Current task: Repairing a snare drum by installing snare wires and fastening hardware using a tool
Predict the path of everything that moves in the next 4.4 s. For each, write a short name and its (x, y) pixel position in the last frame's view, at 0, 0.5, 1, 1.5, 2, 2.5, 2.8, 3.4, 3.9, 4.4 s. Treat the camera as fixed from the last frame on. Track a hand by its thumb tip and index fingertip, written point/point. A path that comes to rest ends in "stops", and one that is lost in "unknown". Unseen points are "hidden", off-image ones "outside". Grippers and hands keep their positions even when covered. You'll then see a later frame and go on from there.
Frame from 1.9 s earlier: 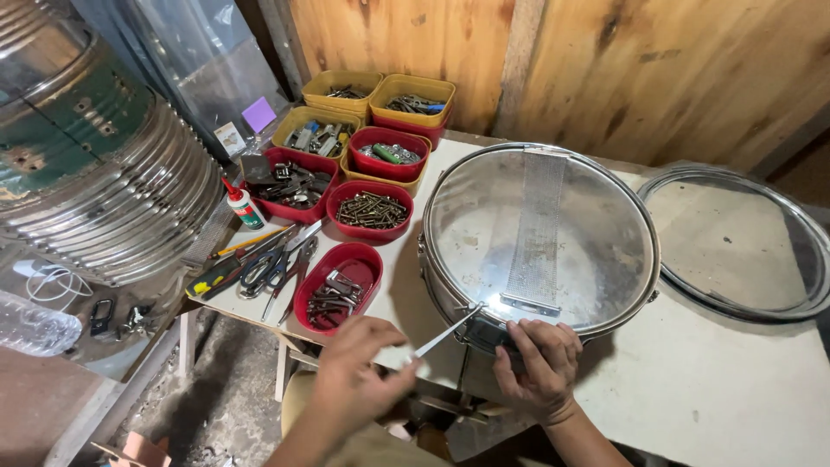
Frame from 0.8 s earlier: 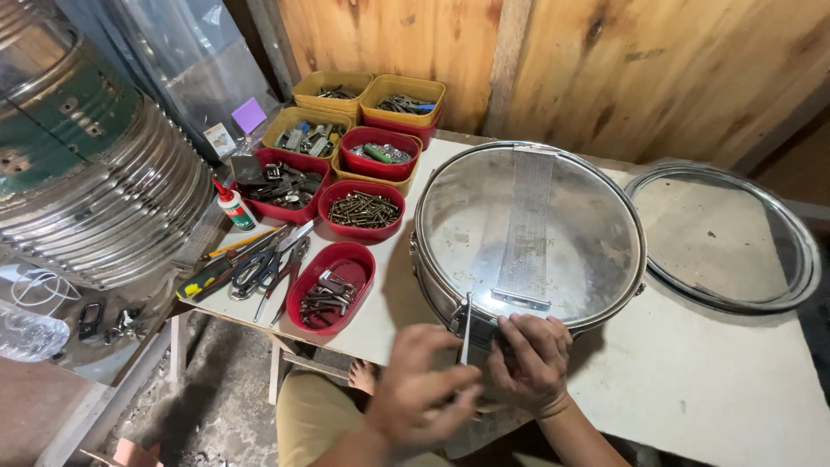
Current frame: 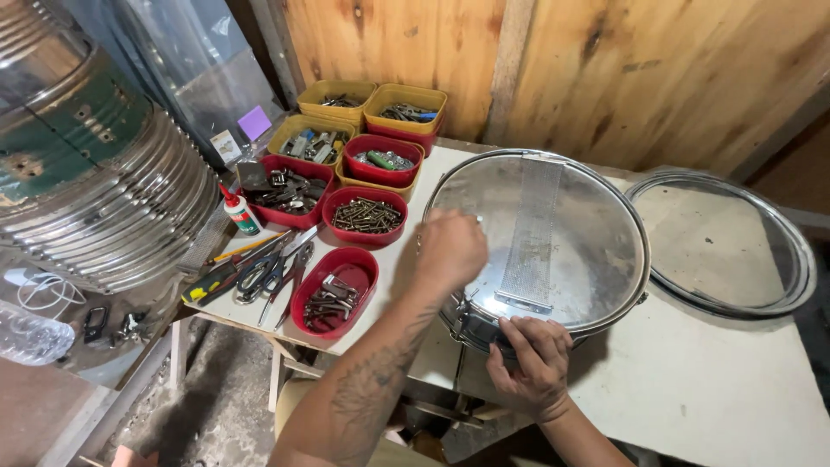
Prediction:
metal socket wrench: (467, 266) (507, 332) (444, 327) (406, 290) (413, 300) (387, 296) (397, 261) (418, 260) (461, 347) (426, 346)
left hand: (480, 226)/(477, 239) (579, 383)/(555, 341) (424, 356)/(415, 330) (394, 291)/(391, 280) (392, 301)/(396, 295) (375, 265)/(374, 271) (413, 262)/(410, 258) (419, 268)/(426, 242) (472, 346)/(474, 324) (437, 341)/(438, 330)
right hand: (496, 343)/(503, 323) (503, 360)/(508, 327) (499, 340)/(503, 322) (498, 338)/(503, 320) (501, 325)/(505, 311) (456, 304)/(460, 290) (459, 301)/(461, 293) (533, 321)/(538, 310) (564, 270)/(559, 261) (490, 314)/(487, 302)

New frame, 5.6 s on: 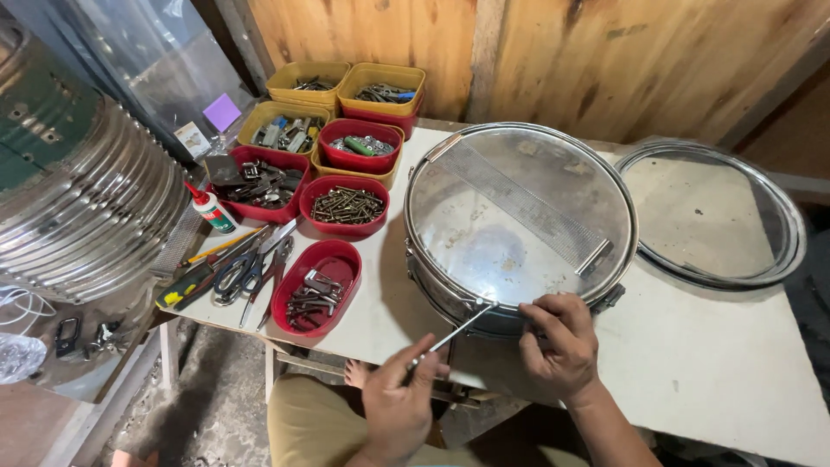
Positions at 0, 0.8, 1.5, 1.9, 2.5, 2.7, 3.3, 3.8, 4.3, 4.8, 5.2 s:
metal socket wrench: (450, 336) (470, 326) (484, 350) (460, 342) (468, 268) (476, 274) (501, 294) (526, 313) (461, 346) (453, 268) (500, 300)
left hand: (436, 361)/(431, 336) (453, 354)/(446, 349) (479, 377)/(469, 394) (447, 372)/(445, 381) (458, 242)/(468, 230) (561, 286)/(553, 265) (583, 334)/(573, 297) (592, 374)/(585, 310) (439, 390)/(436, 356) (436, 232)/(434, 222) (587, 307)/(581, 290)
right hand: (534, 321)/(524, 306) (521, 323)/(527, 305) (523, 324)/(527, 308) (523, 321)/(528, 307) (514, 323)/(526, 308) (517, 331)/(535, 320) (557, 373)/(564, 350) (572, 291)/(629, 273) (577, 292)/(626, 268) (576, 290)/(625, 266) (585, 298)/(624, 270)

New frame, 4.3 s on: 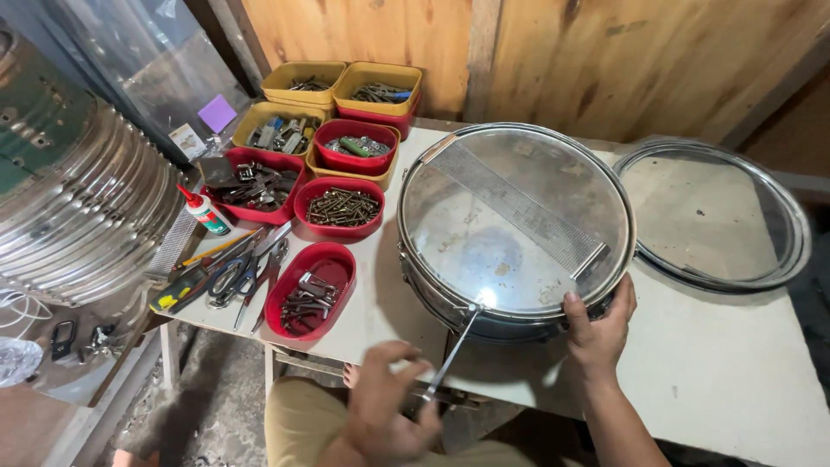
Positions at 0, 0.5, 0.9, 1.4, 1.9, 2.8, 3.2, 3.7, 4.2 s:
metal socket wrench: (453, 353) (446, 272) (493, 305) (465, 363) (427, 349) (427, 350) (414, 325) (434, 282) (491, 320)
left hand: (429, 398)/(427, 364) (428, 236)/(427, 225) (582, 314)/(576, 295) (466, 411)/(452, 380) (407, 371)/(407, 360) (404, 374)/(400, 368) (386, 332)/(382, 324) (406, 261)/(397, 247) (592, 351)/(568, 327)
right hand: (573, 296)/(624, 271) (571, 294)/(623, 270) (582, 302)/(622, 273) (574, 296)/(622, 270) (554, 267)/(593, 220) (577, 277)/(584, 252) stops

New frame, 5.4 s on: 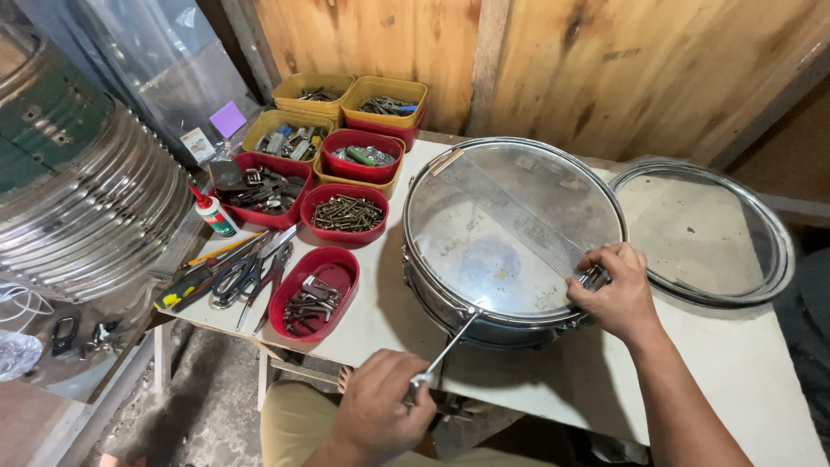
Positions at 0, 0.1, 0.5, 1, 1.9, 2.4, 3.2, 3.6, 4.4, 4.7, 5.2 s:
metal socket wrench: (447, 348) (441, 343) (392, 307) (352, 263) (395, 301) (423, 299) (457, 197) (427, 225) (365, 282) (355, 258) (362, 280)
left hand: (420, 384)/(423, 369) (413, 374)/(420, 358) (354, 325)/(362, 310) (314, 267)/(326, 253) (392, 349)/(395, 327) (449, 348)/(438, 328) (480, 201)/(457, 202) (496, 233)/(478, 241) (348, 302)/(350, 291) (335, 259)/(338, 247) (340, 294)/(347, 284)
right hand: (573, 284)/(582, 273) (573, 283)/(581, 272) (544, 296)/(561, 284) (505, 345)/(524, 309) (505, 343)/(526, 306) (506, 339)/(529, 305) (508, 343)/(530, 309) (506, 344)/(530, 308) (505, 347)/(529, 307) (503, 345)/(528, 306) (471, 343)/(492, 310)

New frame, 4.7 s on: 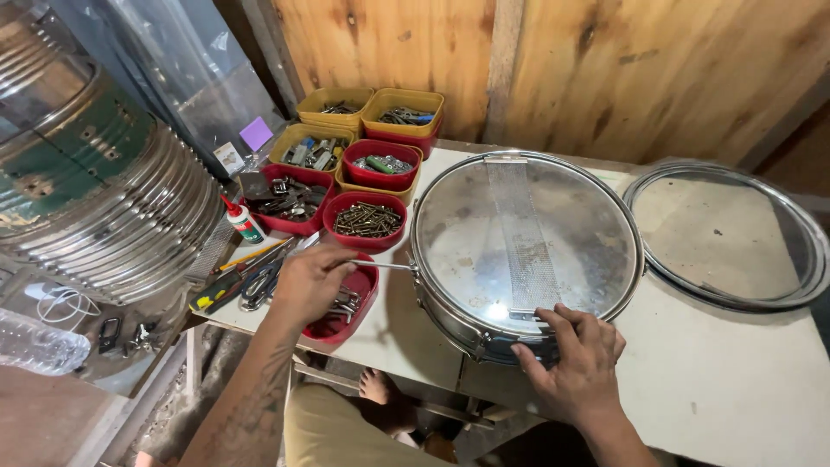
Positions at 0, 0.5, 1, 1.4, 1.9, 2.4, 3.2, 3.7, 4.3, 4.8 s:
snare drum with clear head: (527, 249) (514, 251) (517, 252) (519, 254) (527, 266) (549, 285) (560, 255) stops
metal socket wrench: (372, 265) (379, 286) (340, 292) (327, 310) (362, 326) (406, 329) (486, 283) (440, 314) (439, 338) (489, 342)
left hand: (353, 266)/(356, 255) (357, 300)/(364, 290) (333, 314)/(333, 310) (319, 336)/(326, 336) (339, 344)/(345, 333) (380, 343)/(386, 337) (460, 294)/(456, 293) (420, 333)/(424, 328) (421, 366)/(416, 358) (486, 360)/(479, 368)
right hand: (518, 351)/(542, 312) (483, 348)/(504, 315) (431, 298)/(436, 288) (455, 313)/(451, 305) (525, 358)/(526, 357) (604, 373)/(611, 366) (581, 354)/(585, 339) (503, 308)/(495, 293) (508, 319)/(496, 283) (514, 328)/(507, 295)

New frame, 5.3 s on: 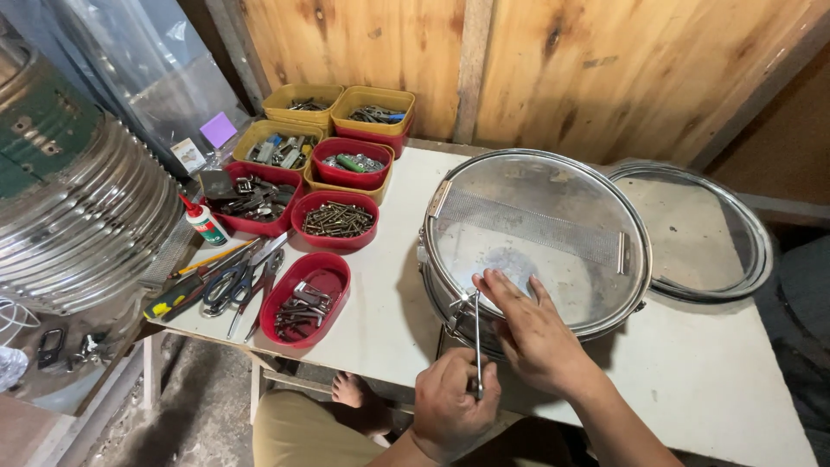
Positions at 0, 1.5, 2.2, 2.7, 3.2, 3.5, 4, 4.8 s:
metal socket wrench: (477, 341) (459, 257) (473, 333) (439, 263) (508, 316) (459, 333) (445, 263) (498, 339)
left hand: (490, 366)/(475, 381) (448, 232)/(455, 230) (481, 387)/(484, 362) (419, 233)/(416, 225) (582, 362)/(552, 342) (449, 377)/(443, 354) (430, 231)/(428, 226) (548, 387)/(523, 365)
right hand: (501, 330)/(484, 277) (510, 334)/(514, 320) (516, 347)/(517, 326) (513, 345)/(516, 324) (520, 350)/(518, 330) (520, 349)/(518, 328) (521, 347)/(516, 326) (529, 351)/(518, 330)

